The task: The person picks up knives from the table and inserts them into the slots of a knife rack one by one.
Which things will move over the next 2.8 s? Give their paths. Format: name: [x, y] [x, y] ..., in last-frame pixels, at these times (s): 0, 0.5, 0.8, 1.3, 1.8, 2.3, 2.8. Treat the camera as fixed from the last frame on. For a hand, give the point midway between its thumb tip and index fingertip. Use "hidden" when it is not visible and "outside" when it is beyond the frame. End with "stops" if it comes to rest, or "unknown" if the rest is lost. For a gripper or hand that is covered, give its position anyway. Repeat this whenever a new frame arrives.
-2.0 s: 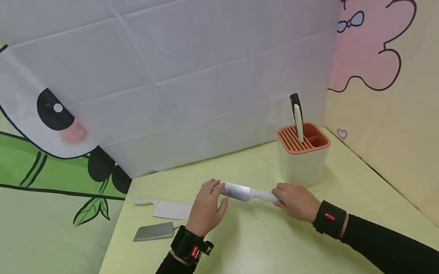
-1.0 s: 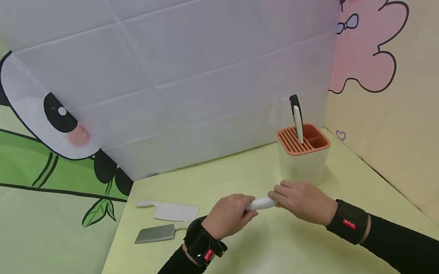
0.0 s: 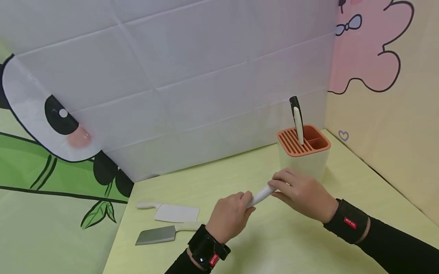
white-handled santoku knife: [246, 207] [249, 203] [252, 204] [258, 202] [262, 199] [266, 197] [279, 182]
left hand: [245, 205] [248, 199] [252, 197] [257, 191] [260, 186] [261, 183] [250, 187]
right hand: [263, 189] [262, 178] [258, 176] [258, 172] [258, 168] [259, 169] [273, 148]

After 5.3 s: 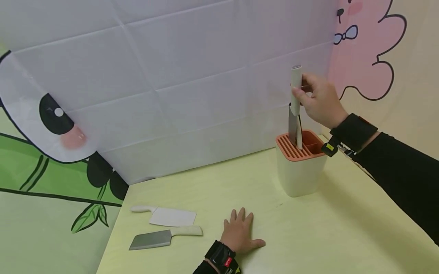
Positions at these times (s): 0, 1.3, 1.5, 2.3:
white-handled santoku knife: [294, 116] [290, 132] [290, 133] [292, 138]
right hand: [286, 87] [280, 106] [281, 107] [283, 119]

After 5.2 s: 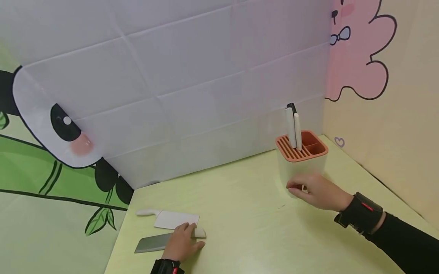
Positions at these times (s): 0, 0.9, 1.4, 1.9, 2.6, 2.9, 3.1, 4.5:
cream-handled cleaver with gray blade: [170, 240] [171, 240] [176, 243] [181, 247] [186, 246] [191, 241] [199, 235] [241, 221]
left hand: [195, 233] [193, 234] [197, 239] [201, 239] [205, 236] [212, 232] [220, 228] [261, 218]
right hand: [282, 191] [284, 203] [286, 204] [287, 204] [288, 204] [286, 205] [282, 205] [264, 216]

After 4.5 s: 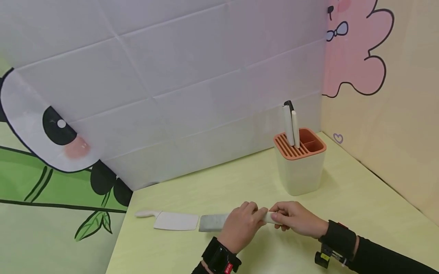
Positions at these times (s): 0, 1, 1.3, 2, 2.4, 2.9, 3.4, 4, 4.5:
cream-handled cleaver with gray blade: [240, 221] [253, 214] [257, 213] [265, 195] [267, 191] [268, 190] [269, 187] [286, 171] [304, 147]
left hand: [260, 217] [227, 216] [226, 217] [238, 214] [245, 210] [250, 210] [249, 214] [241, 216] [238, 218]
right hand: [264, 215] [281, 204] [285, 199] [288, 170] [288, 161] [279, 165] [281, 163] [300, 143] [320, 116]

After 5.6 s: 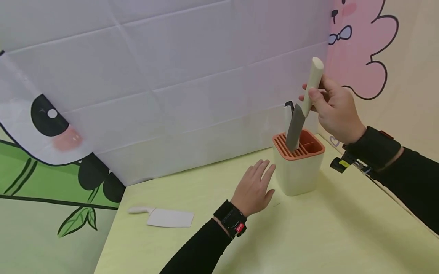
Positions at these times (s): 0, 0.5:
left hand: [267, 177] [286, 170]
right hand: [301, 84] [291, 88]

